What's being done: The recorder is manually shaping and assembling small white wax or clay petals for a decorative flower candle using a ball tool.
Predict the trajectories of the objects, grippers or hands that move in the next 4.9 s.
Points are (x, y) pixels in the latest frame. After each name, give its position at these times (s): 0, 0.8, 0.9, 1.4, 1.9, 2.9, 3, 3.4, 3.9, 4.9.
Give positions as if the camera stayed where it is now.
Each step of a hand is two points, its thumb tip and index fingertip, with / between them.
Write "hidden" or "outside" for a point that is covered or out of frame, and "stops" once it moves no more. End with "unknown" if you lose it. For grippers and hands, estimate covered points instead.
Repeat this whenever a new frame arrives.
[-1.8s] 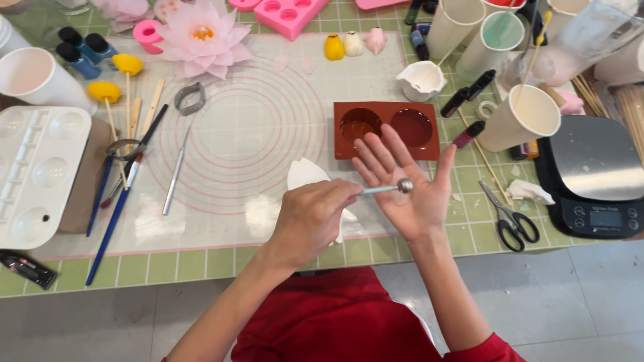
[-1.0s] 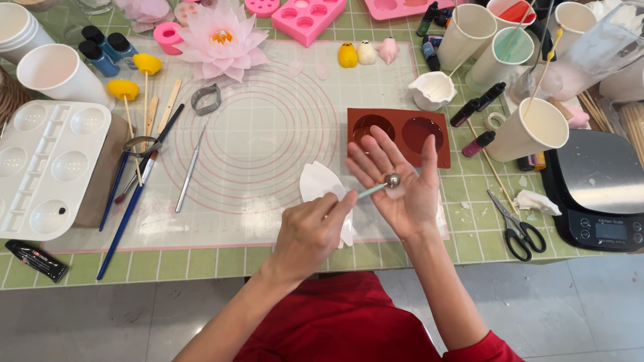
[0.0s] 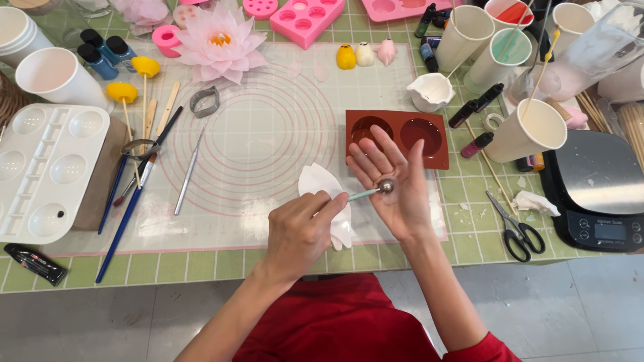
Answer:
teal ball tool with metal ends: (352, 197) (354, 201) (354, 206) (355, 197) (367, 202) (367, 204) (363, 200) (347, 189) (333, 179) (335, 189)
small pale pink wax petal: (389, 193) (390, 194) (390, 192) (390, 195) (392, 197) (393, 198) (389, 195) (374, 180) (366, 175) (365, 171)
left hand: (331, 209)/(344, 197) (340, 210)/(344, 201) (331, 216)/(346, 204) (342, 210)/(346, 200) (355, 216)/(353, 206) (359, 217)/(357, 211) (354, 212)/(352, 206) (339, 201)/(336, 195) (318, 192)/(326, 196) (320, 202)/(320, 191)
right hand: (423, 143)/(371, 130) (425, 143)/(371, 138) (423, 143)/(372, 138) (425, 145)/(371, 139) (453, 148)/(372, 139) (446, 145)/(378, 133) (437, 144)/(374, 134) (376, 182)/(367, 155) (374, 173)/(361, 154) (378, 167)/(368, 153)

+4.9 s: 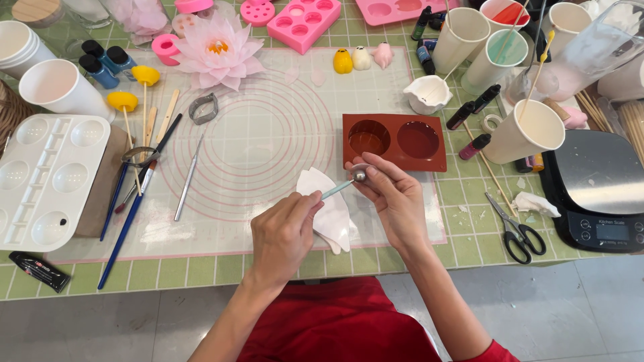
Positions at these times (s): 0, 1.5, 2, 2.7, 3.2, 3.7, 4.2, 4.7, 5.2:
teal ball tool with metal ends: (330, 192) (376, 204) stops
small pale pink wax petal: (361, 173) (337, 175) (329, 178) (318, 181) (316, 186) (317, 174) (309, 166) (290, 102) (298, 92)
left hand: (317, 205)/(316, 194) (327, 170)/(326, 159) (320, 179)/(322, 171) (307, 174)/(309, 166) (308, 176)/(307, 173) (311, 170)/(313, 166) (304, 167)/(305, 154) (287, 98)/(283, 88) (260, 130)/(269, 127)
right hand: (374, 169)/(364, 155) (346, 177)/(330, 173) (337, 178)/(323, 180) (330, 181)/(315, 178) (325, 187)/(314, 180) (329, 178)/(324, 160) (332, 177)/(325, 169) (331, 189)/(326, 180) (331, 192)/(328, 183)

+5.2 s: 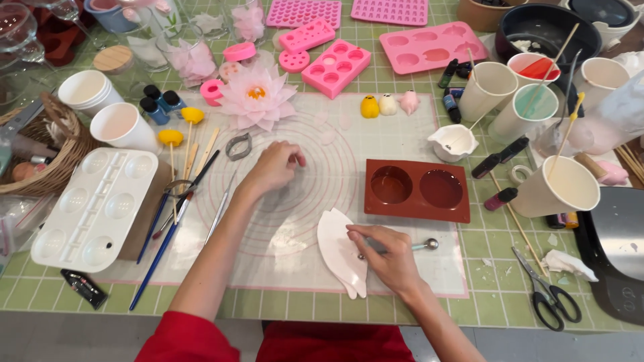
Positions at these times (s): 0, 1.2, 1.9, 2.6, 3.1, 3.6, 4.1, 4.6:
thin translucent wax scrap: hidden (250, 194) (250, 194) (233, 191) (305, 175) (559, 157) outside (637, 117)
left hand: (290, 168)/(298, 166) (287, 192)/(292, 185) (249, 166)/(244, 162) (249, 160)/(246, 159) (306, 169)/(307, 163) (438, 158)/(435, 152) (466, 150)/(471, 148) (432, 147)/(435, 150)
right hand: (353, 236)/(351, 226) (310, 185)/(300, 173) (279, 194)/(268, 184) (267, 190)/(275, 179) (314, 175)/(314, 169) (449, 175)/(464, 148) outside (599, 124)/(600, 120)

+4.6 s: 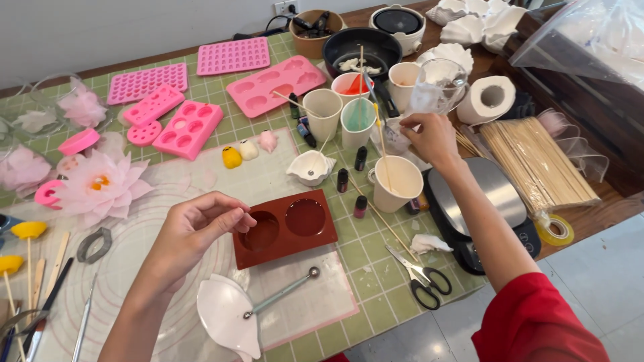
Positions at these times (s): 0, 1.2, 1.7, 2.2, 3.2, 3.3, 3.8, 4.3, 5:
long metal spoon: (382, 107) (400, 93) (394, 97) (410, 107) (418, 114) (419, 112) (413, 114) (393, 109) (381, 110)
left hand: (236, 213)/(245, 213) (262, 215)/(270, 215) (283, 193)/(289, 193) (393, 116)/(390, 102) (396, 125)/(397, 117) (397, 123)/(398, 116) (380, 127)/(383, 121) (363, 125)/(366, 119) (329, 122)/(332, 114)
right hand: (402, 130)/(403, 126) (397, 94)/(401, 89) (393, 98)/(397, 93) (405, 108)/(415, 103) (418, 109)/(423, 107) (419, 107)/(424, 105) (416, 111)/(420, 108) (388, 111)/(394, 99) (380, 112)/(383, 89)

